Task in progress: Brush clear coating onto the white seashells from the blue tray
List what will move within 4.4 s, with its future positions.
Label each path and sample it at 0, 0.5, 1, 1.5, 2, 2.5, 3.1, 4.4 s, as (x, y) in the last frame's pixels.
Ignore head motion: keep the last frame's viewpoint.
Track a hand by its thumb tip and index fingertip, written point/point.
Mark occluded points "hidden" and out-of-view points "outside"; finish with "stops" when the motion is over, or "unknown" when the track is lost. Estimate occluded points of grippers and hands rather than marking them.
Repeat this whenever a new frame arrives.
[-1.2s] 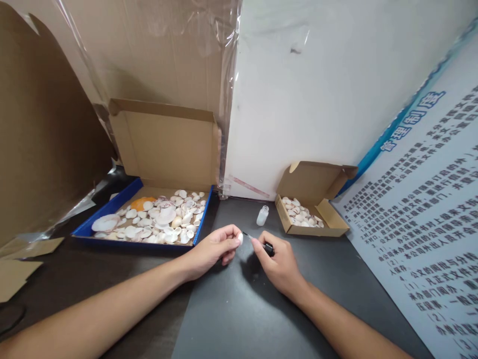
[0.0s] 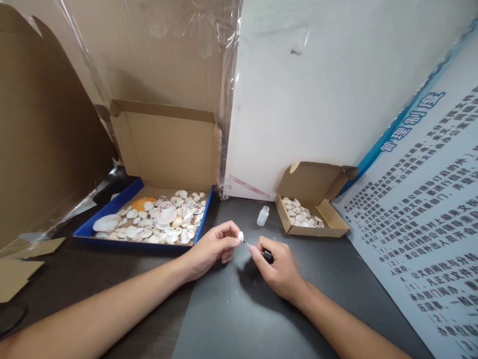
black-capped coating brush: (264, 254) (266, 249) (267, 244) (267, 244) (265, 248) stops
small white seashell: (241, 236) (241, 235) (241, 235) (242, 241) (207, 236) (183, 208) hidden hidden
left hand: (244, 241)/(238, 241) (244, 241)/(239, 240) (244, 239)/(239, 239) (244, 246)/(240, 245) (206, 237)/(203, 242) (184, 215)/(189, 213) (167, 239)/(173, 251) unknown

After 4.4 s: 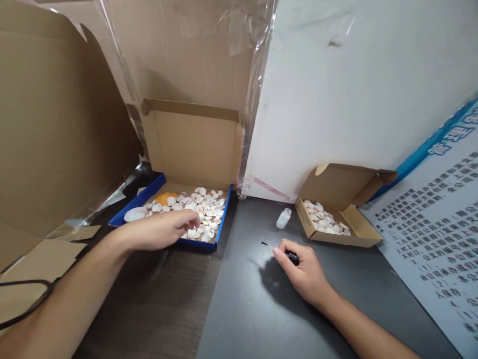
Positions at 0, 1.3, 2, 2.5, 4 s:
black-capped coating brush: (288, 255) (287, 256) (287, 256) (287, 256) (308, 207)
right hand: (273, 249)/(285, 266) (273, 249)/(284, 266) (273, 250)/(284, 267) (272, 250)/(283, 266) (303, 210)/(312, 219)

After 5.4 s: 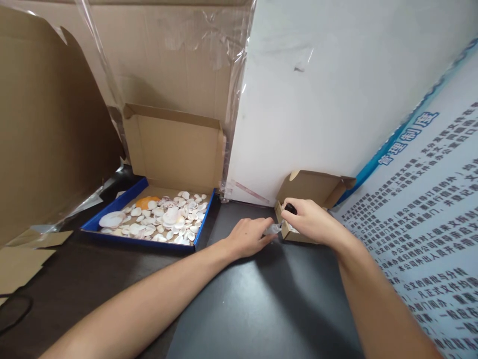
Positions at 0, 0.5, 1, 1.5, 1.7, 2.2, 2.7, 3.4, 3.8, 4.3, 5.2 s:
black-capped coating brush: (289, 209) (285, 207) (285, 204) (201, 266) (168, 329) (263, 308) (265, 258) (270, 261) (271, 265) (270, 259) (272, 263)
right hand: (285, 214)/(289, 220) (281, 211)/(287, 217) (273, 201)/(287, 213) (196, 259)/(198, 270) (166, 324)/(179, 334) (266, 293)/(267, 312) (258, 253)/(261, 265) (262, 260)/(265, 265) (262, 262)/(265, 266) stops

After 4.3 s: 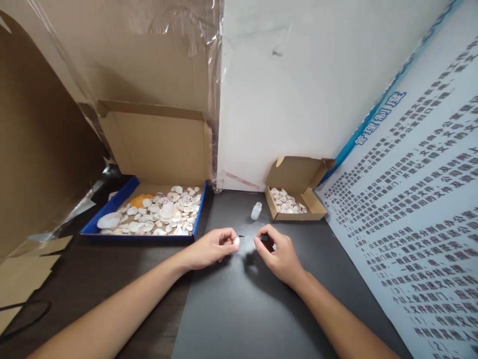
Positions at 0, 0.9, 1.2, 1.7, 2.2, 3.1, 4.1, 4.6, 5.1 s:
left hand: (244, 246)/(235, 248) (244, 248)/(236, 247) (244, 245)/(235, 245) (244, 241)/(236, 244) (244, 239)/(235, 244) (243, 239)/(236, 244) (242, 240)/(236, 243) (240, 235)/(234, 237) (241, 235)/(235, 239)

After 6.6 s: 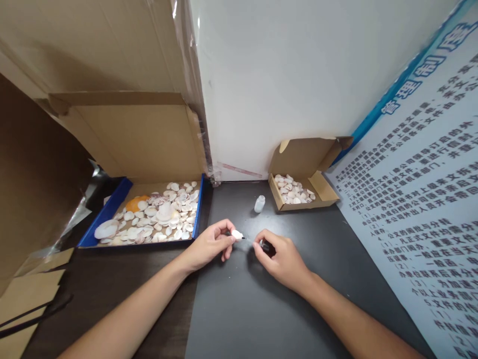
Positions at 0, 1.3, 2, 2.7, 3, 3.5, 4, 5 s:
left hand: (241, 237)/(234, 237) (240, 238)/(233, 238) (242, 241)/(235, 241) (242, 237)/(234, 237) (241, 237)/(235, 237) (244, 240)/(236, 241) (243, 240)/(236, 241) (244, 244)/(237, 247)

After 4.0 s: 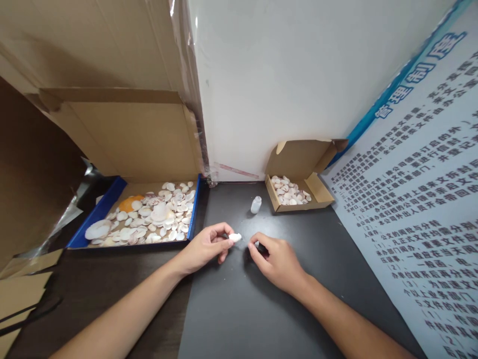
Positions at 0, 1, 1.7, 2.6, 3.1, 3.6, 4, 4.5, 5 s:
black-capped coating brush: (258, 246) (262, 251) (258, 248) (247, 261) (247, 264) (249, 264) (252, 260) (251, 256) (253, 254)
left hand: (238, 240)/(232, 242) (240, 245)/(233, 248) (231, 230)/(232, 237) (233, 231)/(225, 240) (234, 235)/(227, 242) stops
right hand: (251, 246)/(251, 252) (252, 248)/(258, 258) (254, 255)/(259, 248) (247, 265)/(245, 263) (246, 268)/(246, 267) (247, 269)/(249, 269) (249, 263)/(252, 262) (250, 260)/(250, 257) (251, 259)/(252, 256)

